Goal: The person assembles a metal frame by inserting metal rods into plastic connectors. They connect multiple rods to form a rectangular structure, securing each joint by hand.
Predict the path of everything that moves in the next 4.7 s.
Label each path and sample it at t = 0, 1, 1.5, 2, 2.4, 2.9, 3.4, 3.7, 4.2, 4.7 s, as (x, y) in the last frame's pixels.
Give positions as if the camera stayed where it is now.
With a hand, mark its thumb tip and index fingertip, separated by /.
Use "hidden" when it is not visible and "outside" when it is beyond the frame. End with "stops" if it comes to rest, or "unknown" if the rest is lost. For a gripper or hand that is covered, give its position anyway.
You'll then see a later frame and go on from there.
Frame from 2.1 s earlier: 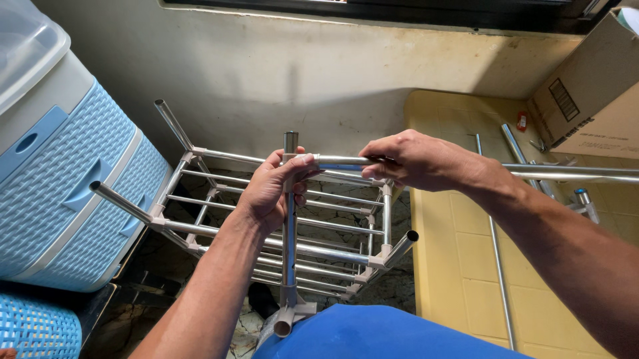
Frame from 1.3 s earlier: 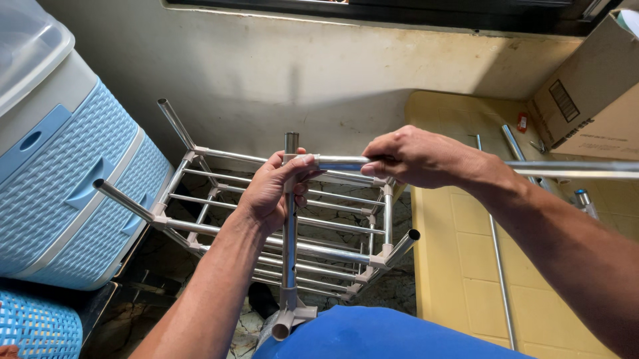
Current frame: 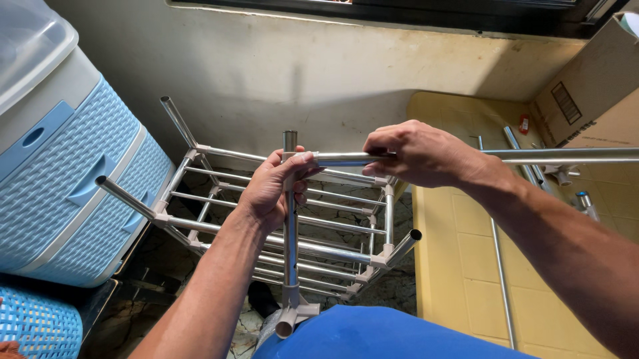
long thick metal tube: (499, 157) (502, 150) (505, 146) (520, 162) (522, 162) (519, 164) (516, 161) (526, 169) (516, 155) (524, 165)
left hand: (306, 155)/(301, 152) (306, 145)/(301, 144) (306, 141)/(301, 143) (302, 146)/(297, 144) stops
right hand: (364, 172)/(370, 165) (365, 158)/(361, 155) (364, 158)/(361, 152) (364, 166)/(357, 154) (362, 162)/(363, 164) (360, 162)/(363, 165) (361, 172)/(362, 162) (360, 166)/(362, 172) (360, 165)/(363, 164) (360, 162)/(367, 167)

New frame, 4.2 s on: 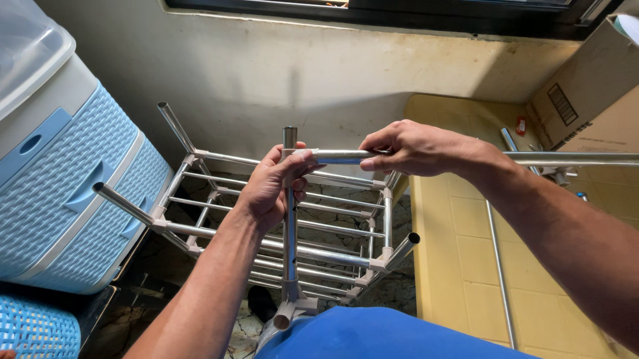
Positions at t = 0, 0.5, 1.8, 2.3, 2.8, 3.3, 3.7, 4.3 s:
long thick metal tube: (515, 158) (523, 167) (501, 153) (505, 156) (504, 160) (504, 157) (512, 160) (504, 157)

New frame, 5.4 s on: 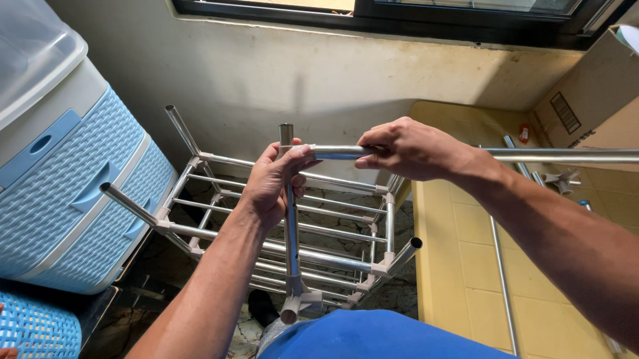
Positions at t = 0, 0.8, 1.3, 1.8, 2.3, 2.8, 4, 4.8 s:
short metal tube with plastic connectors: (292, 220) (289, 220) (288, 217) (286, 218) (284, 228) (284, 227) (274, 226) (274, 231)
long thick metal tube: (502, 155) (504, 151) (502, 151) (493, 156) (540, 173) (483, 156) (491, 171) (441, 191)
left hand: (304, 148)/(297, 144) (297, 146)/(291, 144) (297, 143)/(290, 140) (294, 144)/(291, 142) (299, 155)/(304, 153) (296, 141)/(300, 153) (287, 144)/(295, 156) (298, 149)/(305, 163)
right hand: (359, 167)/(362, 162) (359, 162)/(361, 151) (357, 164)/(364, 150) (350, 168)/(356, 156) (346, 169)/(360, 184) (345, 168)/(353, 167) (355, 169)/(361, 174) (350, 172)/(351, 195)

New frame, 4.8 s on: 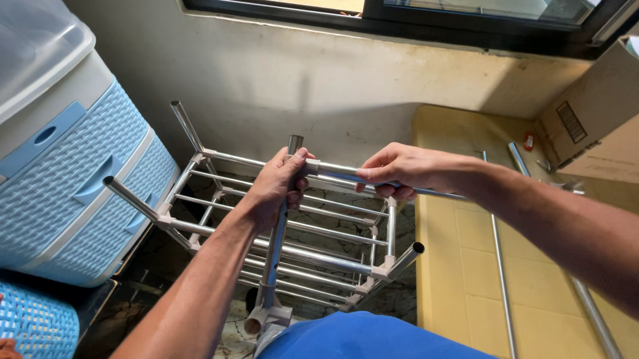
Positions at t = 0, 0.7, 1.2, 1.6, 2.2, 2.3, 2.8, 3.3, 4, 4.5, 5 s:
short metal tube with plastic connectors: (278, 230) (278, 234) (275, 229) (276, 228) (264, 215) (269, 200) (296, 169) (294, 171) (319, 175) (334, 167) (374, 153)
long thick metal tube: (447, 195) (341, 173) (339, 173) (505, 193) (493, 185) (530, 198) (418, 155) (448, 167) (469, 159) (485, 145) (524, 132)
left hand: (303, 149)/(310, 163) (301, 152)/(307, 166) (298, 149)/(308, 159) (295, 147)/(304, 157) (279, 151)/(279, 150) (280, 164)/(276, 161) (285, 194)/(289, 196) (284, 197)/(294, 197) (318, 203)/(322, 204) (334, 194)/(337, 194) (376, 181)/(375, 182)
right hand: (355, 173)/(356, 196) (351, 174)/(357, 190) (352, 173)/(356, 189) (355, 183)/(360, 178) (391, 176)/(402, 185) (399, 168)/(415, 182) (422, 162)/(434, 178) (462, 189)/(472, 172) (491, 278)/(498, 269) (516, 292)/(524, 286) (550, 279)/(563, 271)

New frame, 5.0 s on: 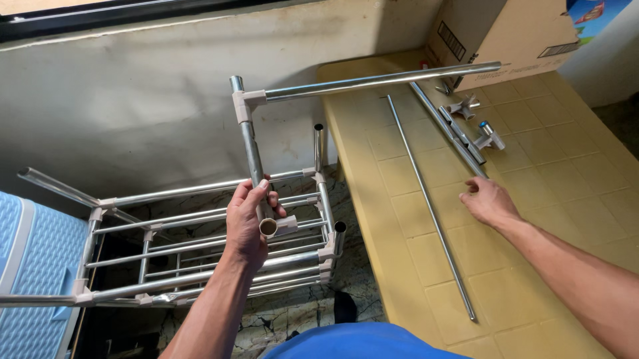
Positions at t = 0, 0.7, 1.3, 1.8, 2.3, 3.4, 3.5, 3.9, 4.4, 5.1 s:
short metal tube with plastic connectors: (252, 155) (256, 146) (236, 162) (184, 187) (152, 191) (93, 196) (90, 196) (88, 201) (95, 198) (99, 184)
long thick metal tube: (381, 81) (378, 71) (368, 82) (314, 104) (280, 96) (211, 79) (207, 75) (200, 68) (197, 57) (203, 66)
long thick metal tube: (462, 152) (454, 164) (453, 202) (438, 250) (417, 246) (357, 192) (349, 187) (346, 200) (355, 213) (321, 183)
left hand: (265, 182)/(267, 182) (270, 172)/(271, 170) (249, 191)/(252, 187) (197, 217)/(206, 212) (165, 218)/(177, 212) (112, 219)/(126, 211) (112, 220)/(125, 213) (109, 220)/(125, 212) (112, 219)/(130, 208) (111, 206)/(132, 192)
right hand: (462, 195)/(471, 182) (468, 198)/(472, 179) (454, 224)/(468, 224) (440, 263)/(447, 261) (415, 260)/(420, 251) (342, 191)/(346, 186) (336, 190)/(338, 184) (319, 184)/(325, 185) (318, 189)/(315, 190) (307, 186)/(312, 190)

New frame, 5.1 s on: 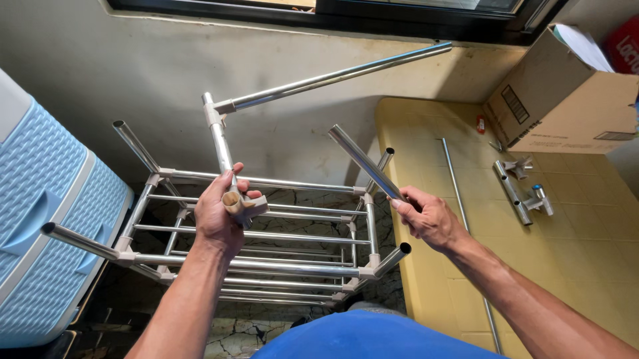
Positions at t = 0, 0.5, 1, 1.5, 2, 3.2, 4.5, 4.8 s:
short metal tube with plastic connectors: (222, 151) (198, 154) (195, 152) (206, 151) (211, 154) (205, 153) stops
long thick metal tube: (339, 76) (323, 68) (335, 80) (356, 91) (359, 99) (364, 90) (360, 84) (357, 82)
long thick metal tube: (409, 202) (426, 210) (406, 207) (409, 204) (410, 200) (408, 193) (406, 199) (417, 199)
left hand: (226, 172)/(241, 165) (199, 176)/(217, 169) (195, 176)/(214, 171) (205, 176)/(224, 171) (209, 179)/(228, 175) (202, 179)/(223, 174) stops
right hand: (394, 202)/(392, 207) (366, 206)/(366, 204) (352, 224)/(352, 215) (357, 224)/(352, 210) (360, 222)/(352, 211) (355, 219)/(350, 204) (344, 213)/(340, 208) (346, 213)/(342, 205)

